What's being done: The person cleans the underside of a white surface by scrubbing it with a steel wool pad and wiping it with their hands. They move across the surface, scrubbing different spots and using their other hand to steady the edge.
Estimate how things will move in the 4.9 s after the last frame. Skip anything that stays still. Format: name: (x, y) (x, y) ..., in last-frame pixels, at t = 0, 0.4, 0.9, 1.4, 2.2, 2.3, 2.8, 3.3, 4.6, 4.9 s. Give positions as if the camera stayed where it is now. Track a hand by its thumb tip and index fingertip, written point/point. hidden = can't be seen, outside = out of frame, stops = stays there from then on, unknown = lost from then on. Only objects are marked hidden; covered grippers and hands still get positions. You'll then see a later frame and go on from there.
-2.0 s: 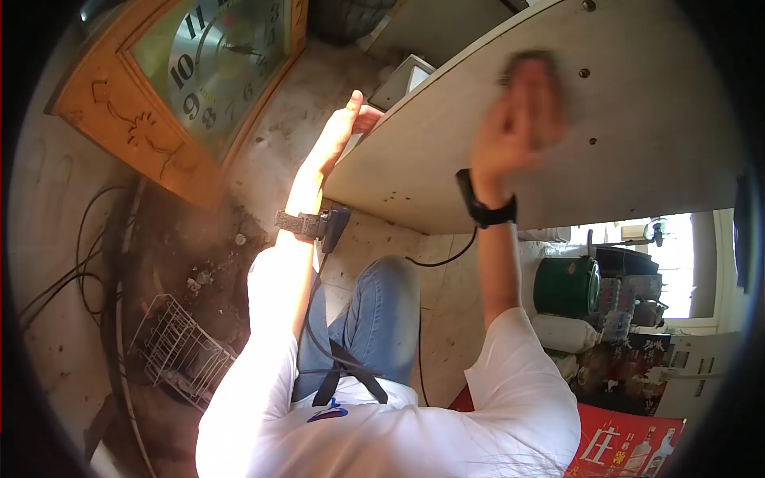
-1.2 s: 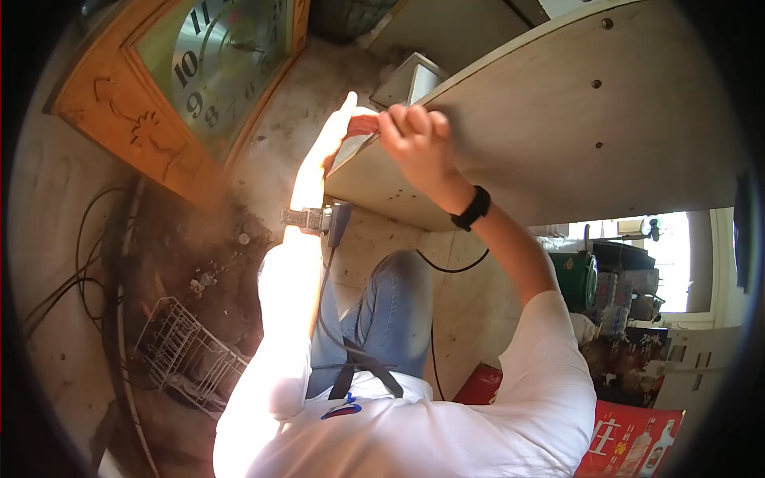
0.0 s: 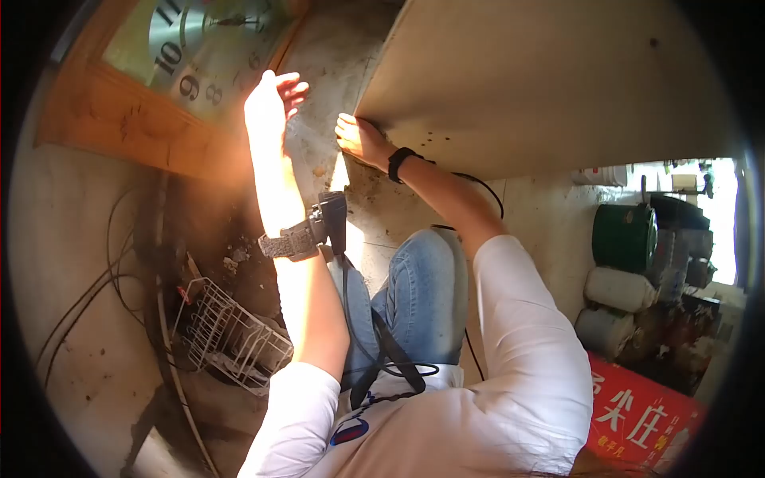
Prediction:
dark grey steel wool pad: (362, 128) (477, 97) (417, 135) (573, 148) (471, 168) (445, 163) (436, 159) (436, 154) (508, 158) (524, 144)
left hand: (268, 72)/(297, 75) (350, 65)/(365, 67) (364, 58)/(374, 67) (380, 44)/(377, 44) (387, 45)/(375, 41) (390, 46)/(379, 43) (404, 48)/(398, 49) (417, 48)/(408, 41) (416, 49)/(406, 47) (414, 47)/(417, 55)
right hand: (349, 143)/(349, 140) (460, 118)/(444, 99) (405, 149)/(394, 140) (584, 145)/(598, 152) (480, 167)/(481, 169) (442, 177)/(446, 174) (458, 150)/(450, 146) (433, 163)/(436, 160) (519, 156)/(514, 156) (510, 156)/(526, 149)

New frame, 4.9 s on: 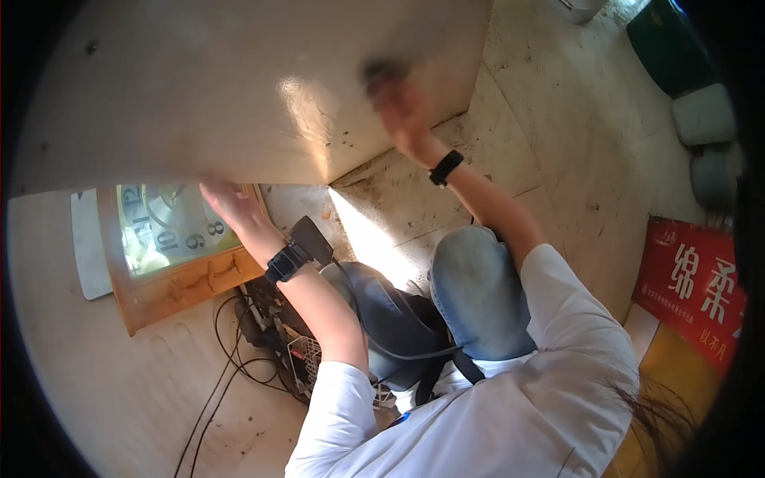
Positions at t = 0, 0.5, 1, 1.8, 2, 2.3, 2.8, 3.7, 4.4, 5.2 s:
dark grey steel wool pad: (385, 75) (347, 86) (332, 112) (344, 9) (305, 129) outside (454, 6) outside outside outside
right hand: (390, 98)/(389, 80) (367, 104)/(344, 99) (354, 116)/(330, 115) (342, 60)/(318, 36) (316, 132)/(293, 131) (400, 21)/outside (430, 27)/(427, 9) (435, 14)/outside outside outside

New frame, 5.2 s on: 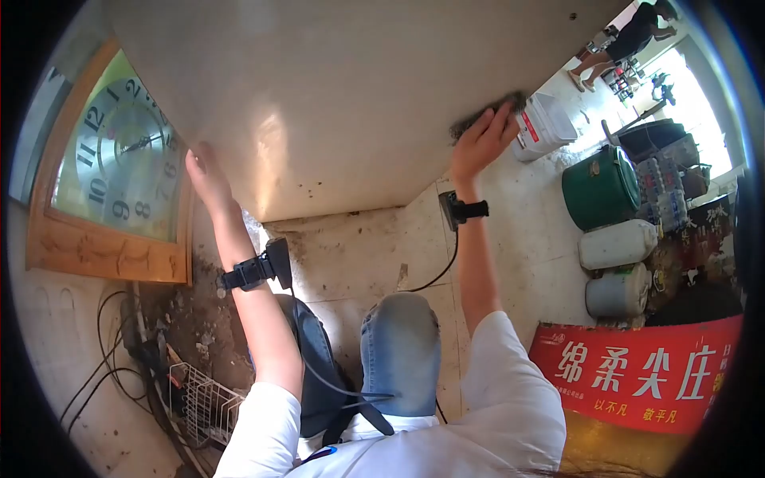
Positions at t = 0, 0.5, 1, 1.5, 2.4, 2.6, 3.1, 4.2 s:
dark grey steel wool pad: (490, 116) (508, 91) (510, 101) (494, 124) (502, 99) (502, 113) (484, 128) (485, 141)
right hand: (488, 111)/(507, 101) (501, 87)/(518, 80) (511, 101)/(516, 95) (507, 112)/(510, 110) (513, 96)/(514, 93) (514, 108)/(516, 107) (499, 111)/(496, 118) (499, 124)/(498, 127)

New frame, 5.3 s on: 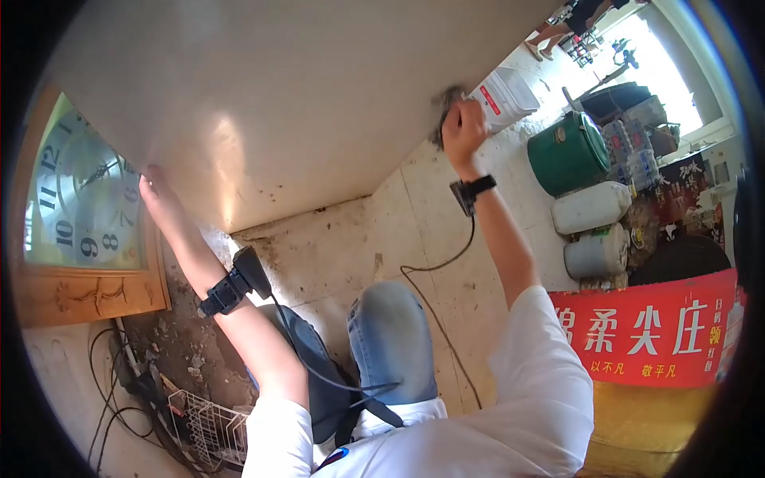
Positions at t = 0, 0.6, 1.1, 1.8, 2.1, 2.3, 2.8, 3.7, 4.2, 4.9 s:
dark grey steel wool pad: (448, 111) (455, 91) (444, 91) (453, 88) (455, 76) (394, 102) (400, 103) (441, 102) (444, 117) (445, 118)
left hand: (149, 164)/(155, 158) (150, 163)/(160, 158) (152, 162)/(160, 159) (150, 161)/(160, 158) (149, 164)/(160, 160) (149, 162)/(160, 157) (152, 162)/(159, 157) (151, 157)/(158, 146) stops
right hand: (464, 95)/(461, 97) (480, 73)/(480, 73) (461, 77)/(459, 79) (477, 72)/(476, 72) (457, 68)/(455, 70) (417, 85)/(417, 91) (420, 94)/(419, 86) (430, 118)/(435, 103) (441, 125)/(448, 113) (444, 120)/(446, 113)

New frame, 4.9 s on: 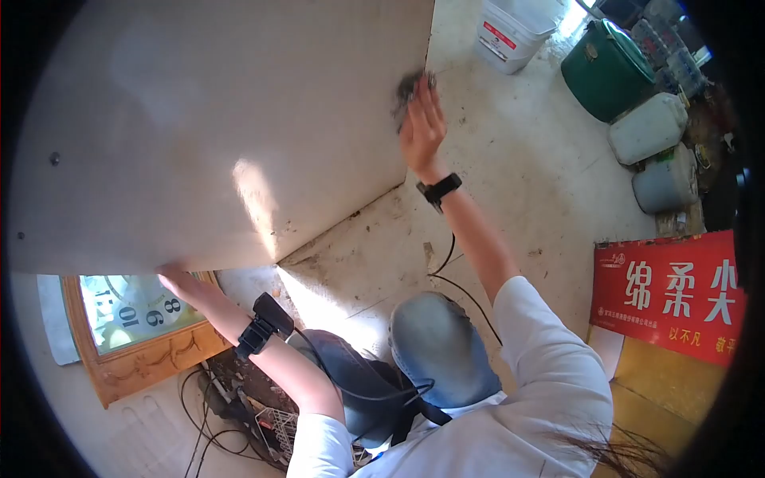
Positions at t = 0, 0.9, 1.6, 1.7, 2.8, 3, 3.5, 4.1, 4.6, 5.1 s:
dark grey steel wool pad: (411, 96) (409, 76) (415, 75) (414, 67) (413, 104) (409, 75) (410, 53) (410, 56) (416, 77) (412, 115)
right hand: (412, 98)/(409, 89) (436, 49)/(434, 54) (451, 41)/(433, 48) (452, 42)/(435, 47) (444, 70)/(433, 73) (450, 48)/(441, 47) (454, 26)/(447, 20) (425, 45)/(434, 48) (422, 80)/(425, 83) (414, 104)/(420, 106)

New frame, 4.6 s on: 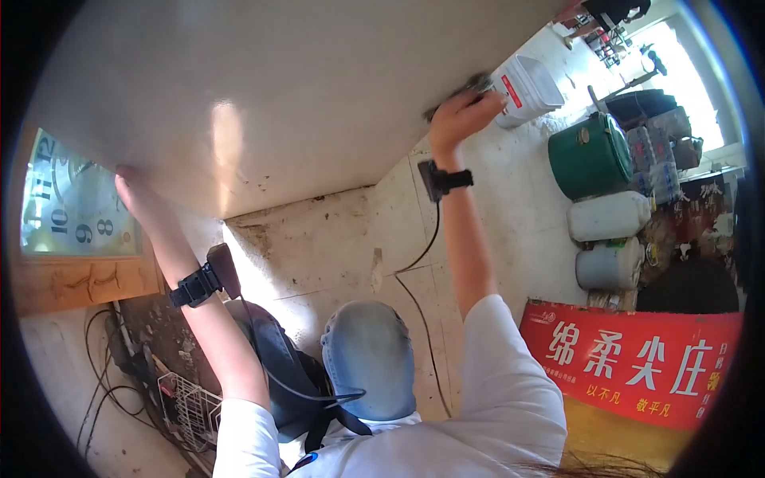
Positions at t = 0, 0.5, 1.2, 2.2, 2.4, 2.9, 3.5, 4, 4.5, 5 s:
dark grey steel wool pad: (463, 94) (437, 124) (403, 188) (394, 171) (358, 171) (374, 162) (268, 168) (359, 175) (373, 177) (335, 191)
left hand: (118, 165)/(129, 146) (120, 165)/(129, 151) (120, 163)/(132, 148) (167, 185)/(168, 170) (175, 188)/(172, 172) (175, 191)/(174, 171) (178, 190)/(179, 172) (184, 192)/(181, 167) (191, 191)/(186, 164) (192, 189)/(185, 164)
right hand: (466, 99)/(469, 104) (443, 117)/(447, 120) (414, 173)/(409, 178) (401, 162)/(409, 161) (357, 165)/(373, 164) (361, 167)/(370, 161) (287, 176)/(286, 171) (354, 178)/(359, 174) (357, 181)/(369, 180) (337, 188)/(342, 187)

